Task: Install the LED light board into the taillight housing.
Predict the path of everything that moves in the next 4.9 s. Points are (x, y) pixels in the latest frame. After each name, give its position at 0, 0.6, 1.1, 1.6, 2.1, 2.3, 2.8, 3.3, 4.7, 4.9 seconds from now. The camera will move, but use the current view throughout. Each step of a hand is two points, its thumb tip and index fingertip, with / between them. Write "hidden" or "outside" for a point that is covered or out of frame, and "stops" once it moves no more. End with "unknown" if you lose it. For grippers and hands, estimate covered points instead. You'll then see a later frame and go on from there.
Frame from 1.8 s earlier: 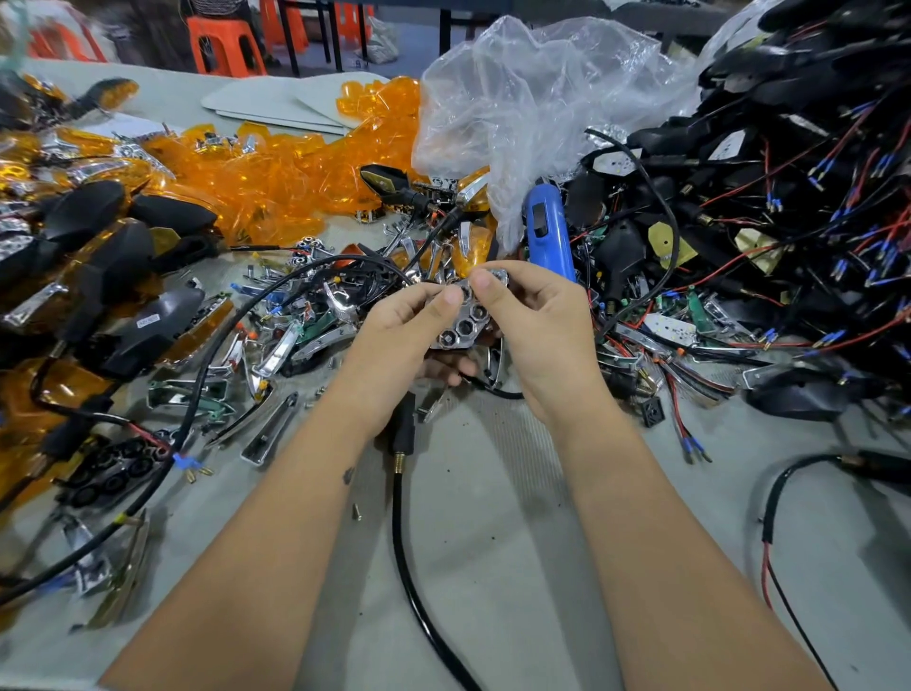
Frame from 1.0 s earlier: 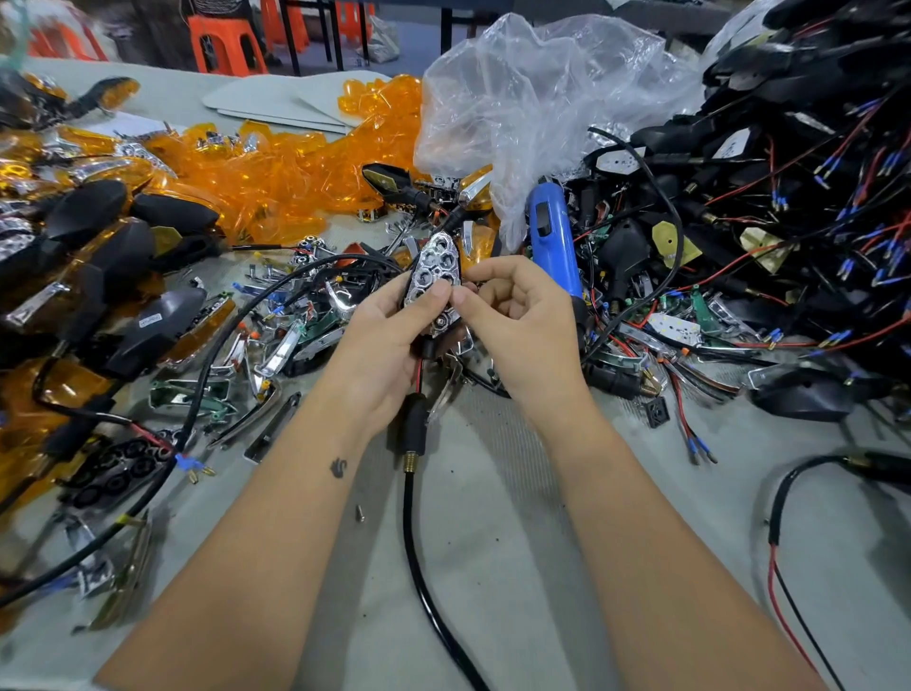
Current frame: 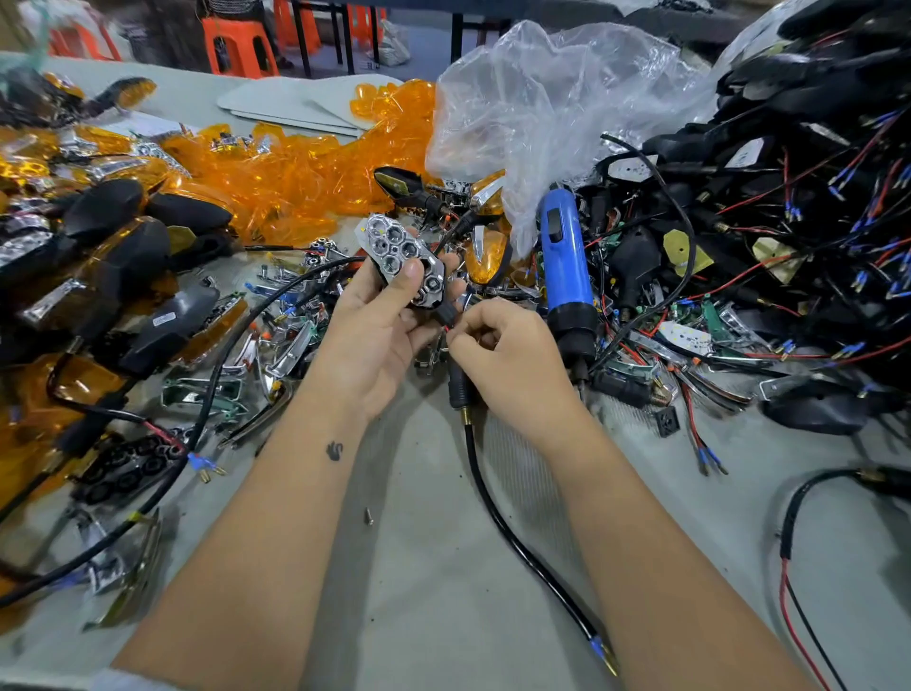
black taillight housing with cable: (431, 299) (415, 319) (435, 311) (451, 342) (471, 314) (469, 320) (425, 261) (458, 297) (497, 290) (502, 295)
chrome multi-hole reflector: (403, 261) (409, 272) (487, 300) (500, 300) (555, 288) hidden hidden hidden (561, 289) (565, 287)
white LED board: hidden hidden hidden (471, 306) (501, 288) (509, 282) (514, 280) (510, 280) (508, 286) (511, 288)
left hand: (419, 264)/(427, 248) (427, 267)/(425, 252) (433, 274)/(468, 286) (456, 272)/(491, 301) (443, 280)/(482, 276) (448, 277)/(484, 273) (442, 283)/(480, 277) (482, 313)/(488, 306) (473, 302)/(491, 273) (460, 306)/(483, 294)
right hand: (453, 338)/(451, 347) (449, 320)/(463, 336) (509, 269)/(512, 266) (476, 281)/(474, 256) (505, 270)/(507, 258) (520, 260)/(523, 257) (526, 259)/(531, 259) (529, 260)/(528, 261) (508, 265)/(537, 235) (513, 266)/(515, 266)

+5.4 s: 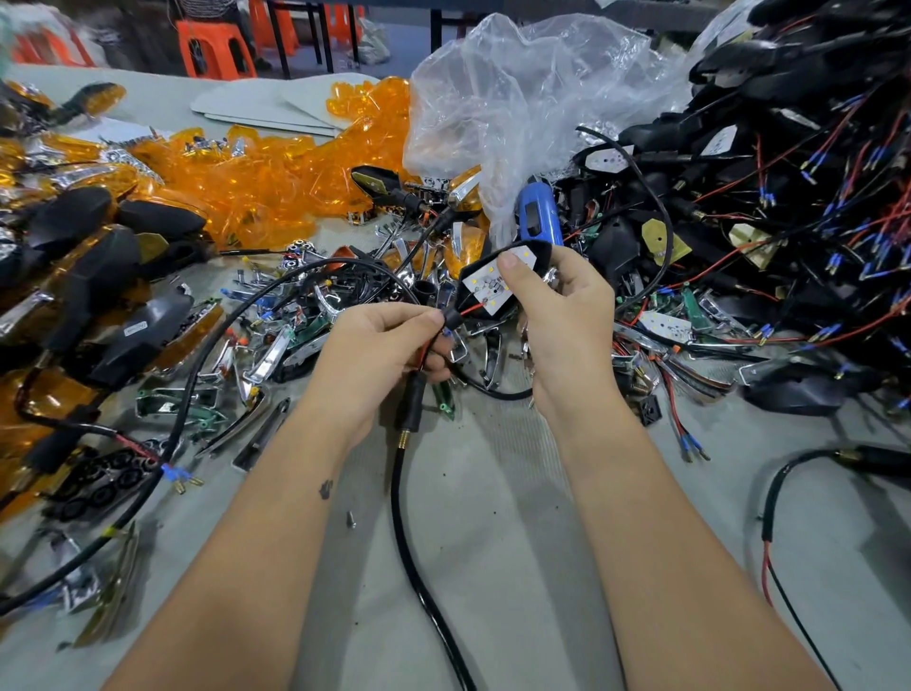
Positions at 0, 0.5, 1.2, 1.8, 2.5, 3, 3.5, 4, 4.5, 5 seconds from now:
black taillight housing with cable: (487, 289) (485, 281) (473, 284) (450, 282) (448, 288) (449, 291) (468, 286) (475, 294) (478, 294) (461, 321)
chrome multi-hole reflector: hidden hidden hidden (521, 293) (486, 285) (488, 284) (503, 266) (511, 268) (515, 267) (488, 283)
white LED board: (497, 279) (499, 274) (486, 278) (467, 279) hidden hidden hidden hidden hidden hidden
left hand: (434, 317)/(449, 322) (429, 305)/(443, 326) (424, 284)/(423, 311) (404, 287)/(401, 310) (420, 287)/(415, 314) (424, 290)/(417, 315) (443, 293)/(433, 317) (432, 325)/(451, 342) (437, 319)/(457, 334) (429, 299)/(438, 315)
right hand: (500, 254)/(506, 251) (509, 249)/(507, 256) (490, 262)/(496, 267) (529, 262)/(530, 251) (510, 262)/(516, 249) (503, 259)/(515, 247) (485, 248)/(490, 240) (485, 245)/(503, 236) (497, 246)/(501, 249) (464, 276)/(479, 263)

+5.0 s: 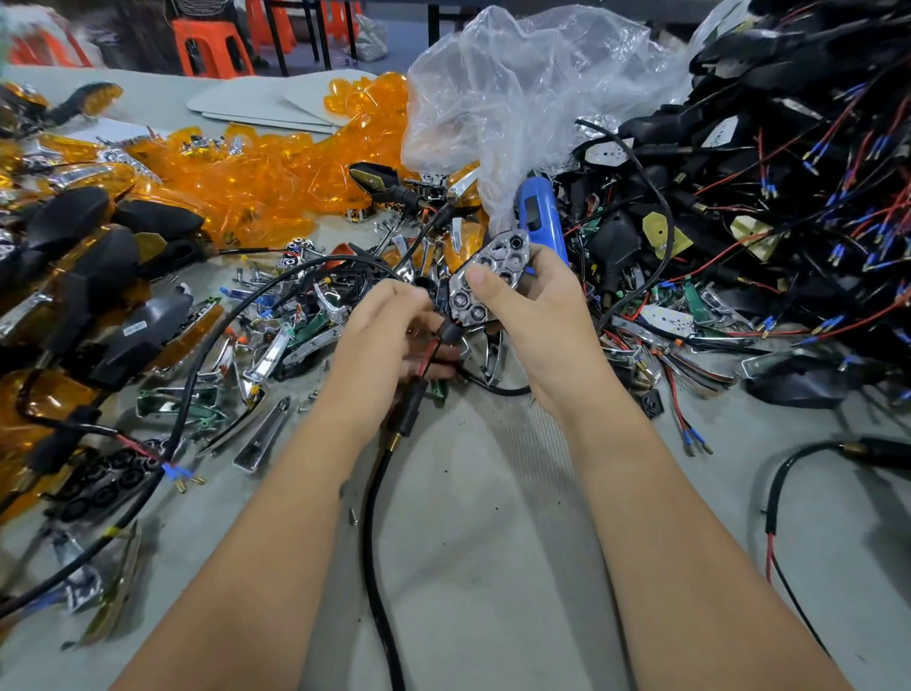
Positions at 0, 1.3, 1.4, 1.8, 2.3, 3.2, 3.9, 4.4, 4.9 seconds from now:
black taillight housing with cable: (461, 316) (400, 295) (405, 294) (422, 299) (413, 313) (396, 321) (404, 313) stops
chrome multi-hole reflector: (488, 278) (366, 265) (368, 263) (383, 268) (381, 275) (387, 288) (399, 274) (382, 275) (379, 271)
left hand: (429, 295)/(438, 311) (369, 245)/(369, 237) (390, 253)/(369, 234) (409, 265)/(382, 235) (405, 264)/(378, 236) (369, 270)/(392, 239) (383, 245)/(403, 215) (371, 250)/(387, 225) (407, 275)/(382, 217)
right hand: (464, 271)/(479, 258) (448, 322)/(441, 330) (452, 320)/(446, 328) (445, 321)/(436, 328) (441, 339)/(436, 346) (385, 329)/(398, 273) (394, 329)/(410, 242) (419, 344)/(411, 264) (426, 335)/(435, 349)

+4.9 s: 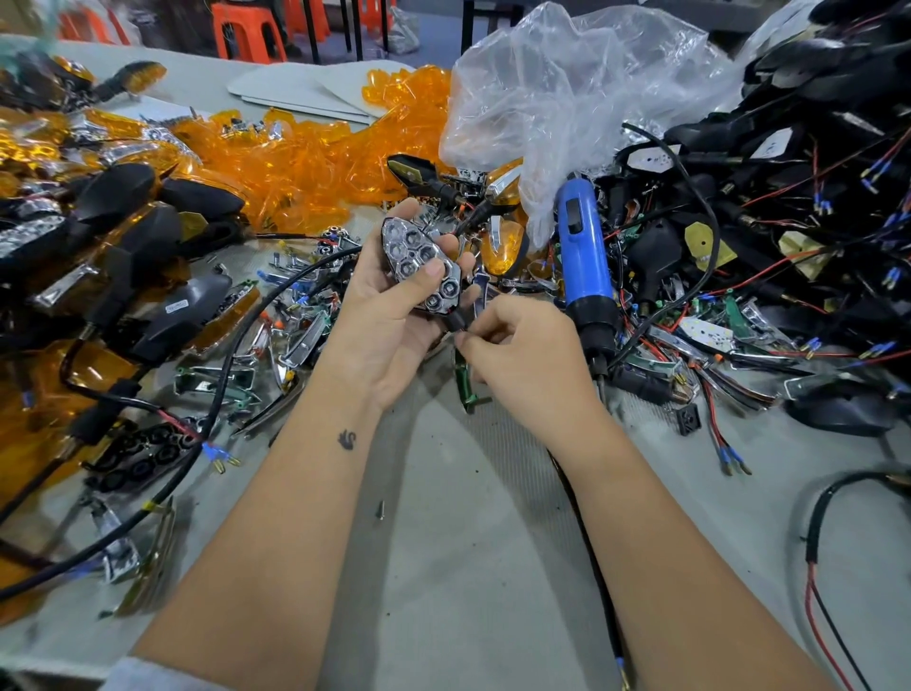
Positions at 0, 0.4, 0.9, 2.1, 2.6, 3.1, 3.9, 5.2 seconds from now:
black taillight housing with cable: (444, 308) (453, 303) (449, 307) (458, 331) (462, 333) (457, 343) (470, 313) (465, 353)
chrome multi-hole reflector: (421, 265) (421, 267) (419, 268) (446, 280) (457, 285) (448, 296) (459, 294) (453, 311)
left hand: (449, 271)/(428, 211) (447, 269)/(428, 220) (442, 270)/(425, 219) (466, 269)/(477, 231) (436, 249)/(480, 240) (453, 255)/(463, 255) (462, 257)/(480, 246) (459, 258)/(476, 262)
right hand: (461, 332)/(470, 347) (473, 325)/(474, 342) (466, 331)/(475, 349) (459, 293)/(454, 279) (469, 294)/(459, 312) (450, 308)/(452, 319) (438, 309)/(454, 309) (458, 280)/(474, 343)

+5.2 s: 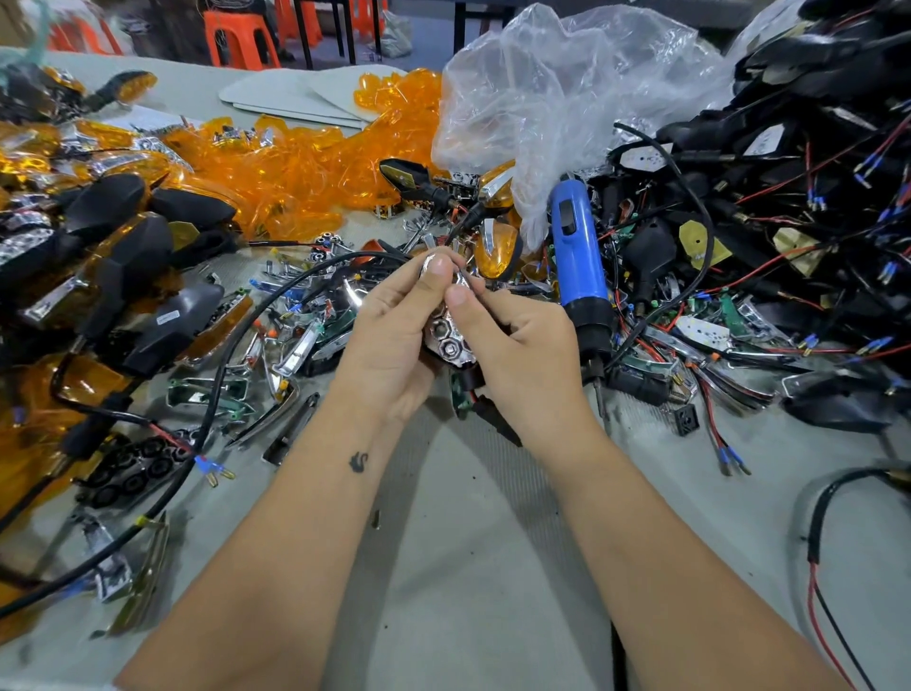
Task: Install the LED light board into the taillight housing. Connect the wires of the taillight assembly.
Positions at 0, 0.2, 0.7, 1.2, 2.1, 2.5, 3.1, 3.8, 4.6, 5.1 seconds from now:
black taillight housing with cable: (460, 359) (468, 356) (402, 324) (411, 347) (454, 357) (459, 353) (404, 308) (392, 370) (343, 315) (358, 306)
chrome multi-hole reflector: (447, 316) (452, 313) (385, 289) (399, 304) (449, 304) (446, 297) (380, 267) (414, 335) (296, 257) (330, 251)
bunch of amber lenses: (296, 205) (296, 205) (296, 205) (296, 205) (296, 205) (296, 205) (296, 205) (296, 205) (293, 192) (373, 178)
left hand: (452, 264)/(469, 267) (461, 266)/(477, 261) (381, 252)/(400, 247) (401, 270)/(414, 258) (431, 260)/(475, 268) (398, 242)/(478, 251) (368, 238)/(386, 251) (432, 297)/(415, 331) (259, 233)/(285, 275) (296, 215)/(315, 259)
right hand: (452, 285)/(469, 348) (459, 281)/(445, 327) (512, 273)/(483, 288) (428, 303)/(437, 349) (479, 255)/(431, 291) (447, 298)/(430, 313) (465, 321)/(433, 298) (473, 345)/(473, 348) (255, 176)/(255, 136) (304, 224)/(324, 209)

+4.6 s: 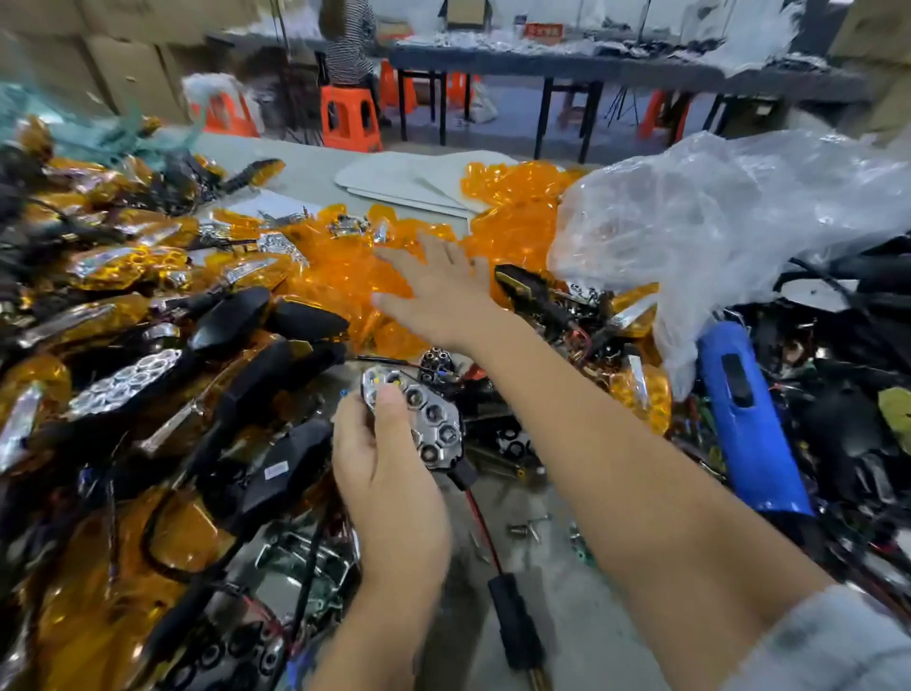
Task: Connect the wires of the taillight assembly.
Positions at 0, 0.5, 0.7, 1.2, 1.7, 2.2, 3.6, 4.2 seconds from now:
black taillight housing with cable: (450, 462) (470, 457) (468, 452) (517, 549) (513, 547) (539, 596) outside outside
chrome multi-hole reflector: (419, 417) (455, 409) (453, 405) (549, 495) (537, 491) (556, 520) hidden hidden
bunch of amber lenses: (406, 306) (489, 294) (566, 321) (627, 398) (639, 430) stops
amber lens cover: hidden hidden hidden hidden (723, 482) (684, 502) (610, 459) (660, 505)
green and chrome LED strip: hidden hidden hidden hidden hidden hidden outside (783, 475)
left hand: (384, 391)/(403, 435) (425, 371)/(435, 412) (425, 367)/(433, 415) (573, 450)/(584, 491) (555, 458)/(553, 420) (575, 428)/(591, 428) (598, 442)/(623, 432) (653, 473)/(654, 458)
right hand: (372, 292)/(375, 247) (412, 340)/(429, 315) (467, 359)/(501, 346) (678, 394)/(711, 404) (676, 477)/(712, 508) (657, 515)/(678, 527) outside (810, 492)/(863, 526)

